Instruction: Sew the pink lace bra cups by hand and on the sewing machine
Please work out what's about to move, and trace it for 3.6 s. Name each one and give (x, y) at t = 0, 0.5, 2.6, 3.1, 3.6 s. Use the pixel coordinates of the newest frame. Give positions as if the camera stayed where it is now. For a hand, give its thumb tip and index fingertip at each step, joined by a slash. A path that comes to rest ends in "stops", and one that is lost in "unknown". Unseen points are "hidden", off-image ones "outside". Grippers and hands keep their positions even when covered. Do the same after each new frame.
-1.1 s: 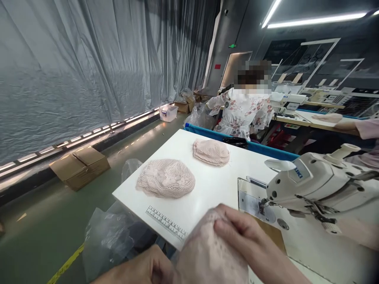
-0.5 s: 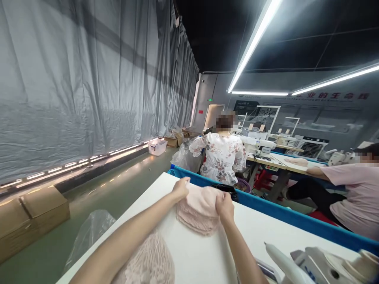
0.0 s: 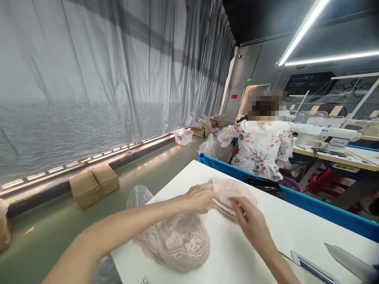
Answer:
pink lace piece: hidden (166, 230) hidden outside outside
left hand: (213, 207)/(220, 206) (195, 242)/(197, 244) unknown
right hand: (232, 203)/(227, 201) (207, 238)/(217, 254) outside unknown

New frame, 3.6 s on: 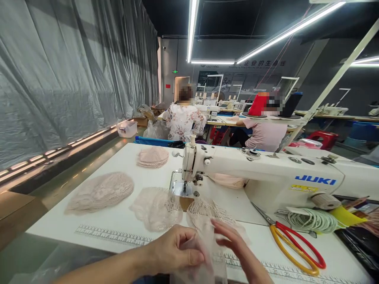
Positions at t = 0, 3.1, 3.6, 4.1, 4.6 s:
pink lace piece: (212, 218) (212, 218) (217, 214) (218, 210) (231, 203)
sheer pink mesh piece: (200, 254) (223, 233) (218, 211) (218, 207) (231, 204)
left hand: (208, 258)/(205, 263) (204, 233)/(203, 239) (215, 225)/(209, 220) (213, 226)/(212, 210) (228, 207)/(229, 213)

